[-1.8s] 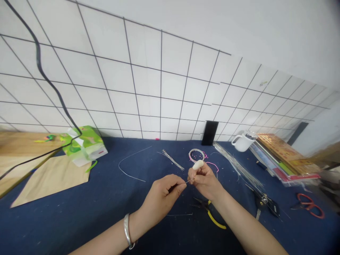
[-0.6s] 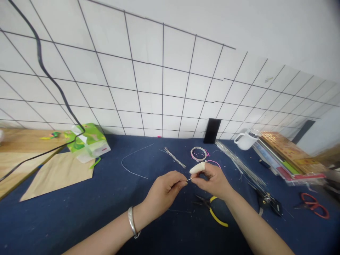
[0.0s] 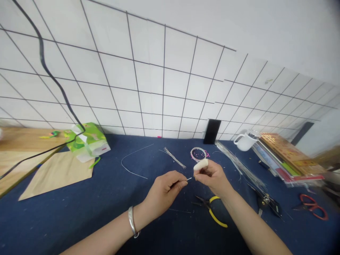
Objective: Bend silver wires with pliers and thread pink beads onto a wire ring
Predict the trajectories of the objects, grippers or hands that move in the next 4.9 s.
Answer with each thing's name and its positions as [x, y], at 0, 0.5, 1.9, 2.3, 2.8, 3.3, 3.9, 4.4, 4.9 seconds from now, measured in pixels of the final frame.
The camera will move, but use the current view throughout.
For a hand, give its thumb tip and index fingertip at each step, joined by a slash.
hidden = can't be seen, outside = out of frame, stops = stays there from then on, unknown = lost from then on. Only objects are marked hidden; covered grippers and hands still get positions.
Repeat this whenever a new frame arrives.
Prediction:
long thin silver wire: [189, 179] [189, 180] [188, 180] [188, 180] [188, 181] [185, 180] [182, 178] [182, 174] [174, 173]
left hand: [185, 182]/[188, 184] [185, 184]/[189, 186] [184, 183]/[186, 186] [184, 183]/[187, 186] [185, 183]/[186, 186] [186, 180]/[185, 185] [182, 177]/[179, 186] [181, 176]/[181, 180] [174, 170]/[174, 173]
right hand: [196, 177]/[196, 171] [194, 181]/[195, 172] [193, 180]/[192, 174] [193, 180]/[191, 176] [192, 182]/[187, 178] [189, 182]/[184, 174] [185, 180]/[184, 179] [188, 177]/[187, 174] [182, 186]/[180, 186]

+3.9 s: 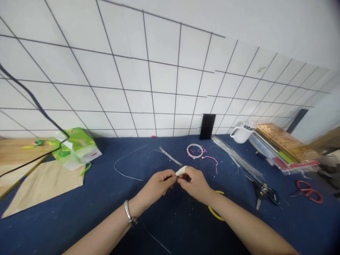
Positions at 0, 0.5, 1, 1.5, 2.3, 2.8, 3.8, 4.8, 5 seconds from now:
long thin silver wire: [177, 177] [178, 173] [169, 173] [172, 174] [175, 170] [179, 176] stops
left hand: [177, 177]/[175, 185] [176, 175]/[176, 179] [169, 169]/[169, 172] [171, 171]/[171, 174] [173, 170]/[172, 175] [178, 177]/[177, 181] stops
right hand: [181, 179]/[179, 178] [184, 175]/[183, 173] [178, 185]/[176, 185] [181, 180]/[179, 181] [185, 167]/[186, 160] [184, 172]/[183, 164] [182, 173]/[182, 165] stops

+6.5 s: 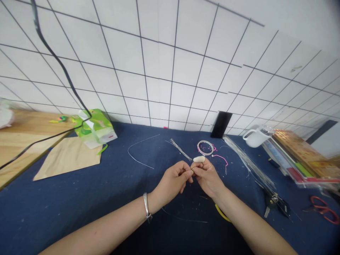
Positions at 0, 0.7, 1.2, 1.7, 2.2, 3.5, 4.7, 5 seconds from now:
long thin silver wire: [192, 170] [191, 172] [192, 171] [191, 171] [191, 170] [190, 170] [185, 166] [187, 166]
left hand: [192, 170]/[190, 175] [190, 172]/[191, 176] [191, 172]/[190, 176] [190, 171]/[190, 175] [190, 171]/[191, 174] [189, 171]/[189, 176] [184, 166]/[186, 167] [187, 166]/[189, 168]
right hand: [195, 169]/[197, 161] [194, 169]/[196, 161] [193, 171]/[196, 162] [195, 171]/[192, 165] [195, 169]/[196, 161] [193, 169]/[193, 162] [208, 148]/[207, 147] [206, 148]/[204, 147]

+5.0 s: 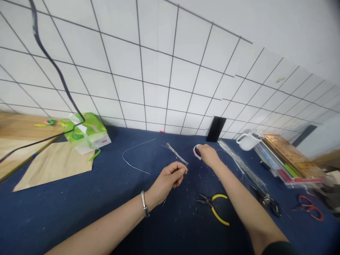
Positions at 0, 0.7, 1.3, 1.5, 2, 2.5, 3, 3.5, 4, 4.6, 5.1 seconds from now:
long thin silver wire: [184, 170] [191, 175] [191, 174] [191, 175] [191, 175] [188, 172] [186, 170] [188, 172] [190, 174] stops
left hand: [185, 170]/[186, 173] [191, 177]/[191, 181] [190, 176]/[191, 181] [190, 177]/[191, 181] [189, 177]/[190, 182] [188, 173]/[189, 180] [186, 171]/[188, 177] [188, 173]/[189, 180] [190, 176]/[192, 181] [191, 176]/[191, 183] [190, 176]/[190, 183]
right hand: [202, 152]/[199, 151] [197, 172]/[196, 163] [196, 172]/[197, 164] [197, 171]/[197, 164] [196, 170]/[195, 163] [191, 175]/[190, 167] [192, 176]/[189, 169] [192, 176]/[190, 167] [197, 168]/[196, 159] stops

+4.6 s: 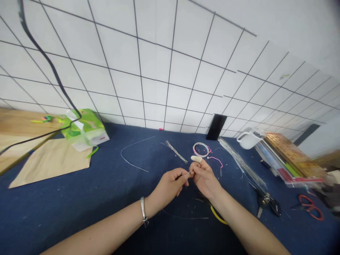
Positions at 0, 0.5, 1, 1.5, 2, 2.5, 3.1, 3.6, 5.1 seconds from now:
left hand: [189, 175]/[190, 182] [189, 174]/[189, 182] [188, 174]/[188, 183] [188, 172]/[192, 174] [195, 173]/[196, 176] [192, 171]/[194, 174] [188, 172]/[188, 176] [188, 174]/[188, 177] [191, 175]/[196, 179]
right hand: [196, 168]/[194, 158] [195, 168]/[194, 158] [193, 169]/[195, 159] [192, 167]/[190, 168] [190, 170]/[184, 176] [195, 165]/[187, 172] [194, 168]/[193, 161] [191, 179]/[185, 169] [195, 166]/[195, 162]

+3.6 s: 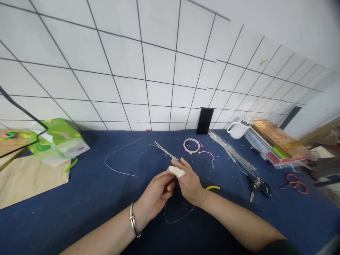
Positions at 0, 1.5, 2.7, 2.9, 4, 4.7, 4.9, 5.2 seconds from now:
long thin silver wire: [174, 177] [177, 173] stops
left hand: [175, 173]/[176, 175] [177, 173]/[184, 177] [178, 174]/[183, 178] [178, 175]/[182, 179] stops
right hand: [178, 177]/[171, 168] [182, 163]/[183, 159] [184, 163]/[184, 157] [185, 162]/[185, 156] [184, 163]/[183, 157] [183, 163]/[182, 158] [183, 163]/[182, 158] [181, 165]/[181, 158]

